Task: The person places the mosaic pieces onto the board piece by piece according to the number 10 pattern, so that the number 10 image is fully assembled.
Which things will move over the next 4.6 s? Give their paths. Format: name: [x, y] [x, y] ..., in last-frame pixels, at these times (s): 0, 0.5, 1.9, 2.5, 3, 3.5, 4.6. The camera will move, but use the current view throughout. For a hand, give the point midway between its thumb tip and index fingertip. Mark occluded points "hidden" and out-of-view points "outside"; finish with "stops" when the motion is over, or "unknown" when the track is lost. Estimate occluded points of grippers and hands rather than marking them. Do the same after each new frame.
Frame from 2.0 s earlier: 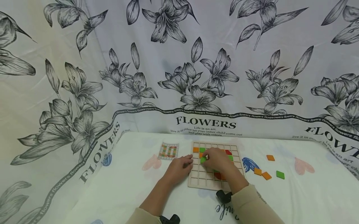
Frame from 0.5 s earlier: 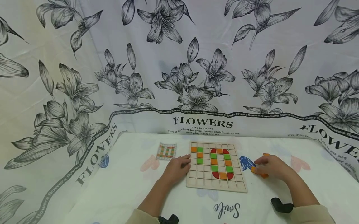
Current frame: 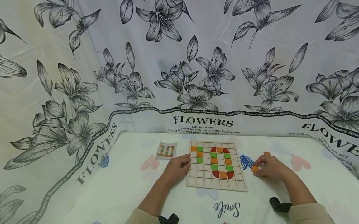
orange square mosaic tile: [255, 168] [250, 164] [199, 165] stops
right hand: [252, 171] [245, 167] [196, 167] [221, 154] [268, 152] [270, 171] [269, 169]

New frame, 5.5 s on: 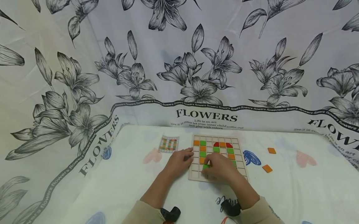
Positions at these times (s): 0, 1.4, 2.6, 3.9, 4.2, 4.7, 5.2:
orange square mosaic tile: [271, 151] hidden [231, 155] [210, 168] stops
orange square mosaic tile: [267, 169] [267, 169] [267, 169] [267, 169] [267, 169] [259, 166] [257, 164]
right hand: [199, 171] [259, 153] [226, 158] [226, 161] [254, 162] [253, 165] [253, 166]

